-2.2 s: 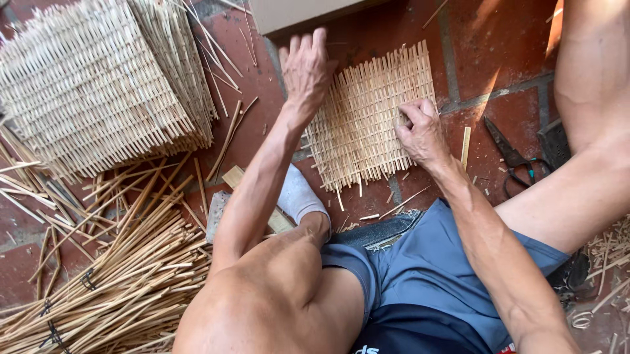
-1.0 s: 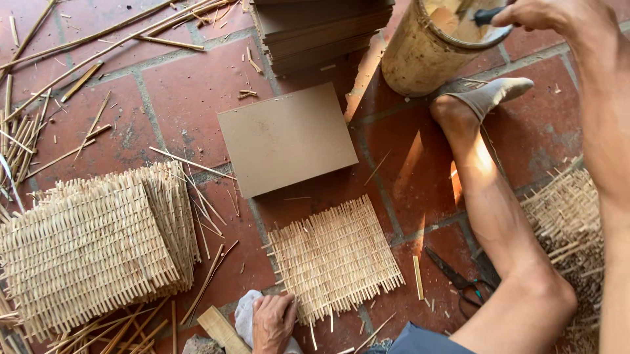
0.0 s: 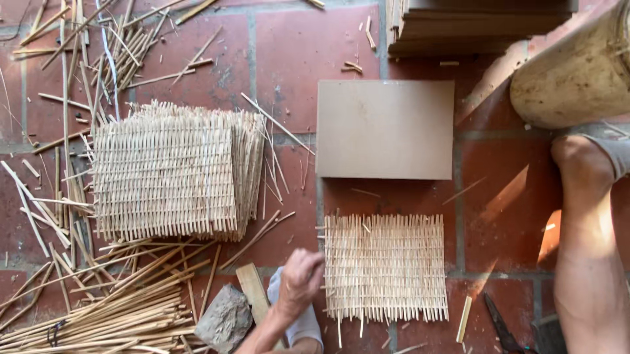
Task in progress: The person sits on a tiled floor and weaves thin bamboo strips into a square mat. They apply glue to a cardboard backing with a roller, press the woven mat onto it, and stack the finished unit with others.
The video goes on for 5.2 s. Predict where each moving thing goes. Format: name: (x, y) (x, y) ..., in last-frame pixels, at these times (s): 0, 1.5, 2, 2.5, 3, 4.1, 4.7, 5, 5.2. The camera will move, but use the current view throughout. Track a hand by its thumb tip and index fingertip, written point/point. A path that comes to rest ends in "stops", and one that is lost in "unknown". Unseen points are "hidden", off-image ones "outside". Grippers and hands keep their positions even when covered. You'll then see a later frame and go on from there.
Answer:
left hand: (321, 263)/(322, 259) (321, 290)/(319, 286) (323, 290)/(319, 286) (321, 286)/(316, 283) (321, 288)/(316, 284) (324, 290)/(319, 285) (325, 290)/(320, 286) stops
right hand: (558, 107)/(572, 101) outside outside outside outside outside outside outside outside

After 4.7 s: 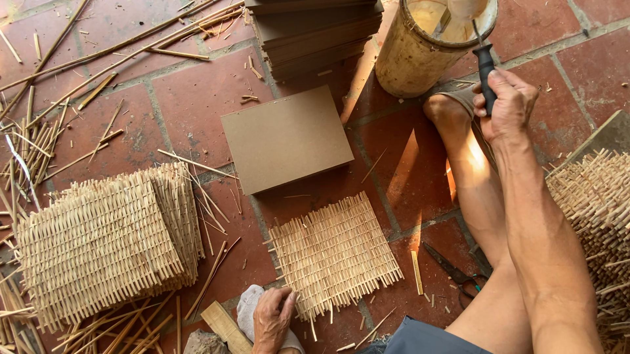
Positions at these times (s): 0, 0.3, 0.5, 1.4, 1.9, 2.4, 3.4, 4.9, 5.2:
small glue roller with black handle: (472, 31) (465, 34) (456, 24) (301, 130) (360, 117) (282, 145) (338, 123) (312, 134) (275, 149)
right hand: (492, 72)/(486, 68) (497, 66)/(489, 72) (487, 62)/(477, 71) (340, 135)/(334, 120) (394, 128)/(392, 112) (312, 174)/(319, 178) (353, 165)/(353, 170) (350, 134)/(351, 125) (314, 144)/(314, 134)

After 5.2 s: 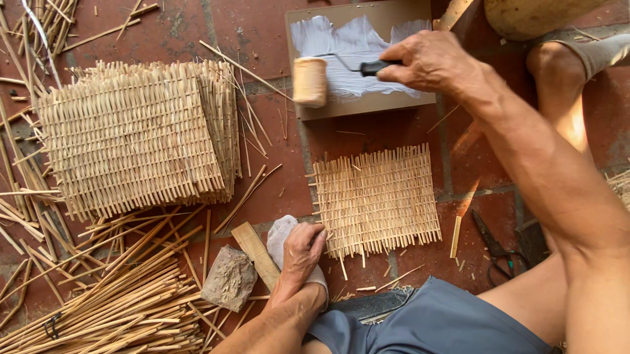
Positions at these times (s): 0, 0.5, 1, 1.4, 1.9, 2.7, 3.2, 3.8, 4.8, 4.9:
small glue roller with black handle: (337, 72) (468, 67) (337, 83) (494, 50) (323, 33) outside outside (595, 3) (455, 13) (447, 10)
right hand: (388, 76)/(389, 62) (517, 78)/(533, 58) (390, 85)/(393, 66) (543, 60)/(553, 43) (376, 27)/(378, 8) outside outside (547, 72)/(547, 56) (495, 52)/(491, 46) (479, 49)/(474, 46)

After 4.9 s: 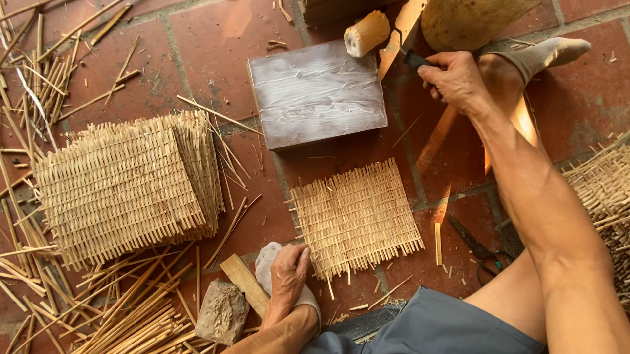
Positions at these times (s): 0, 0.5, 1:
small glue roller with black handle: (388, 41) (445, 116) (281, 73)
right hand: (422, 69)/(419, 67) (465, 166)/(463, 154) (300, 113)/(297, 107)

